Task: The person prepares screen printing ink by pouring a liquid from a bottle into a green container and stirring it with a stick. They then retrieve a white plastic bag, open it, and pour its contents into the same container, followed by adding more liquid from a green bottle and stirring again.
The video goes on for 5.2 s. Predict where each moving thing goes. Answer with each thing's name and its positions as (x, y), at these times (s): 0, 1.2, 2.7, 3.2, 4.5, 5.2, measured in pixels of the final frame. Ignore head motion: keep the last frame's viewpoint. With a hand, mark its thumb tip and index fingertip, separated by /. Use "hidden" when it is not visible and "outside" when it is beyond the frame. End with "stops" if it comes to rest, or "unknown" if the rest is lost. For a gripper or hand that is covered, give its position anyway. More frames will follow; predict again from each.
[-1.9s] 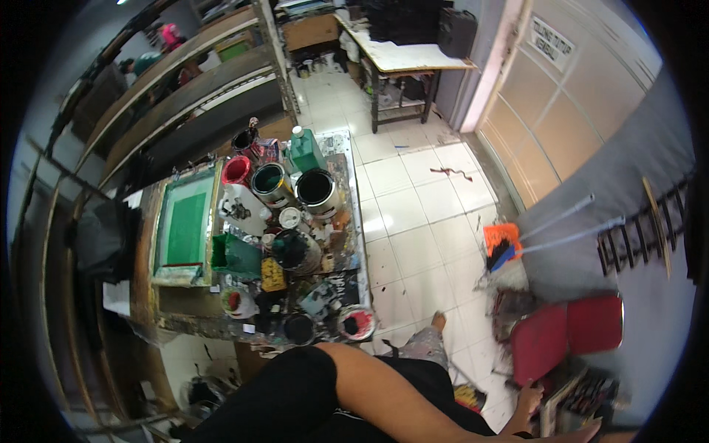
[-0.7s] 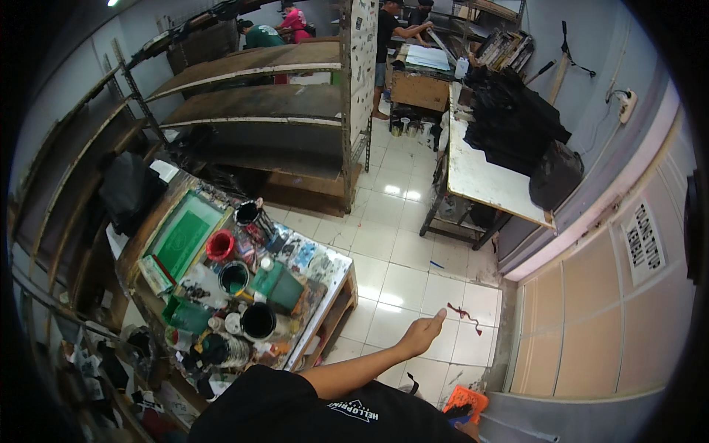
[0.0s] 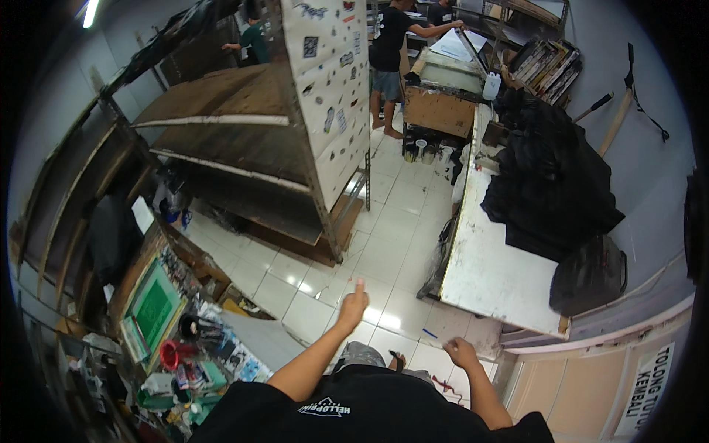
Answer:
left hand: (361, 280)/(359, 309) (381, 141)/(378, 157) (316, 102)/(313, 108) (296, 92)/(296, 99) (296, 62)/(294, 66) (310, 60)/(309, 62)
right hand: (444, 347)/(450, 345) (408, 151)/(411, 154) (353, 94)/(355, 96) (345, 83)/(351, 85) (331, 59)/(334, 61) (342, 51)/(345, 52)

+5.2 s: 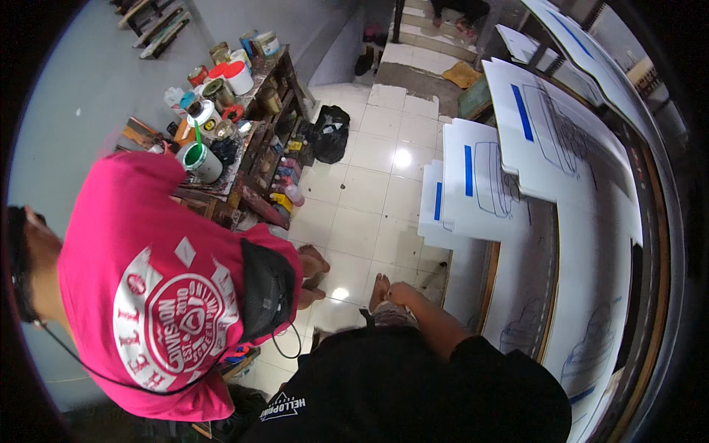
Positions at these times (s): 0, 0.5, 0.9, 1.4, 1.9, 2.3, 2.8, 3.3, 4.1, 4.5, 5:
knotted white plastic bag: hidden hidden hidden hidden hidden (338, 173) (329, 169) (347, 81) (331, 38) (302, 60) (303, 162)
left hand: (288, 372)/(293, 387) (304, 306)/(306, 321) (304, 237)/(302, 251) (328, 143)/(325, 153) (342, 136)/(340, 138) (341, 172)/(334, 179) (330, 172)/(330, 174) (349, 84)/(350, 87) (341, 135)/(353, 145) (390, 190)/(401, 191) (385, 215)/(396, 216)
right hand: (385, 300)/(394, 299) (382, 210)/(391, 211) (401, 168)/(409, 171) (387, 137)/(391, 140) (380, 128)/(384, 126) (387, 123)/(388, 121) (385, 122)/(386, 120) (375, 91)/(369, 105) (326, 27)/(314, 41) (287, 50)/(287, 74) (281, 160)/(308, 191)

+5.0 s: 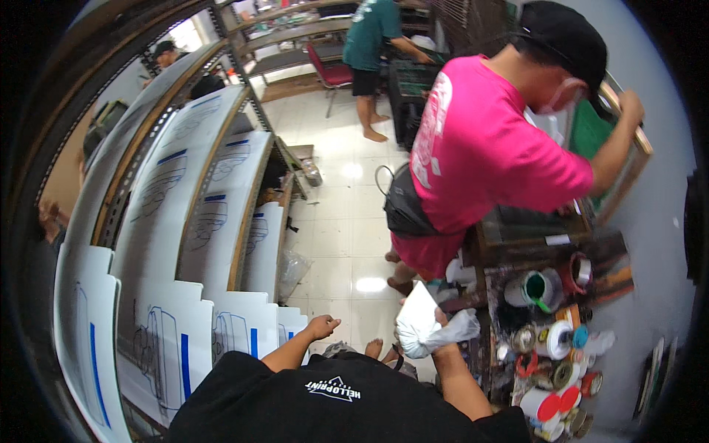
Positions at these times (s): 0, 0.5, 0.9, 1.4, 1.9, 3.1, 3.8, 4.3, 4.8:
knotted white plastic bag: (420, 320) (359, 227) (355, 180) (372, 121) (361, 73) (273, 47) (232, 53) (217, 54) (222, 48)
left hand: (341, 321)/(332, 326) (333, 286)/(327, 294) (321, 257)/(314, 268) (311, 192)/(306, 200) (315, 145)/(309, 154) (265, 44)/(266, 47) (224, 52)/(226, 52) (211, 51)/(213, 51) (221, 43)/(223, 44)
right hand: (439, 309)/(407, 298) (367, 206)/(340, 215) (371, 165)/(346, 165) (387, 114)/(369, 111) (369, 67)/(354, 71) (274, 45)/(268, 51) (231, 53)/(229, 57) (217, 54)/(215, 61) (227, 45)/(223, 52)

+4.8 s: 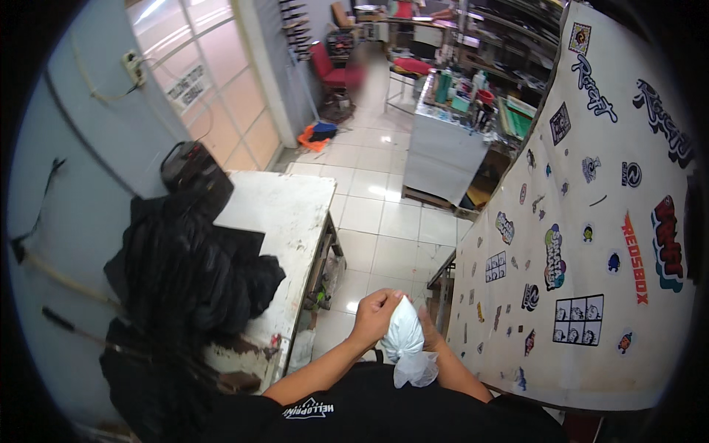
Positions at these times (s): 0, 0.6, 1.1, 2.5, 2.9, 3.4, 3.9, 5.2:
knotted white plastic bag: (404, 331) (403, 228) (382, 122) (405, 38) (420, 39) (439, 44) (469, 60) (502, 85)
left hand: (398, 295)/(406, 300) (399, 187)/(404, 194) (375, 101)/(381, 105) (407, 32)/(407, 35) (423, 36)/(422, 39) (443, 40)/(442, 43) (474, 57)/(472, 60) (503, 87)/(500, 89)
right hand: (420, 305)/(386, 309) (409, 217)/(396, 222) (381, 114)/(370, 125) (401, 39)/(409, 38) (415, 44)/(428, 46) (432, 48)/(441, 51) (448, 53)/(453, 57) (496, 77)/(500, 82)

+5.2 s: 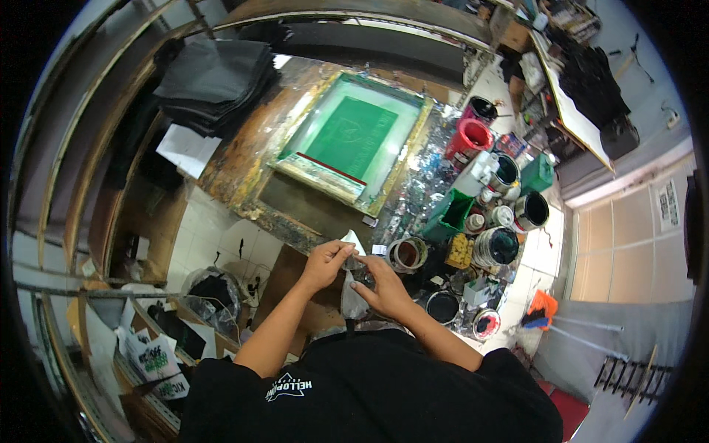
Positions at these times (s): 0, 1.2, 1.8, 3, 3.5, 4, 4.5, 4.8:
left hand: (349, 248)/(354, 255) (358, 255)/(364, 253) (364, 258)/(372, 249) (372, 248)/(372, 246) (369, 241)/(372, 239) (359, 243)/(363, 240) (356, 239)/(356, 237) (353, 236)/(350, 235)
right hand: (355, 286)/(359, 257) (362, 252)/(366, 246) (369, 257)/(372, 252) (381, 249)/(382, 243) (376, 240)/(379, 237) (363, 243)/(368, 243) (373, 251)/(378, 247) (435, 272)/(441, 266)

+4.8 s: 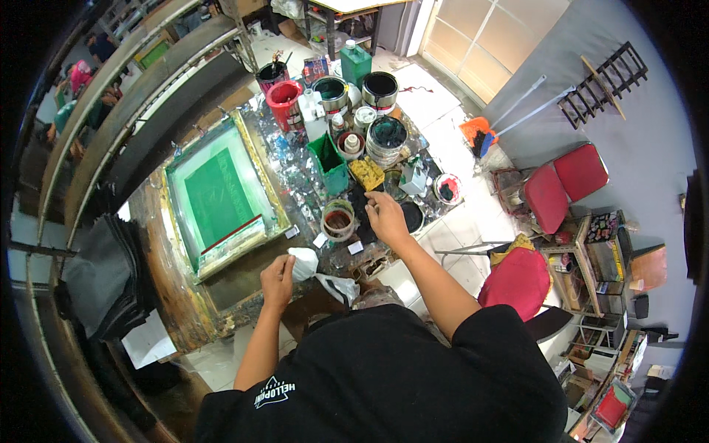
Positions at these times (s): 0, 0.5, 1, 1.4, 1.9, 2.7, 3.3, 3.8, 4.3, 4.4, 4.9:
metal scissors: hidden hidden hidden (367, 145) (380, 225) (305, 283) (302, 284) (300, 282) (296, 282) (295, 280) (292, 278)
right hand: (368, 207)/(367, 200) (349, 175)/(347, 173) (346, 169)/(348, 165) (358, 154)/(365, 153) (382, 230)/(382, 228) (306, 293)/(308, 285) (303, 295)/(305, 289) (302, 296)/(303, 290) (296, 293)/(298, 288) (295, 291)/(297, 286) (292, 290)/(294, 282)

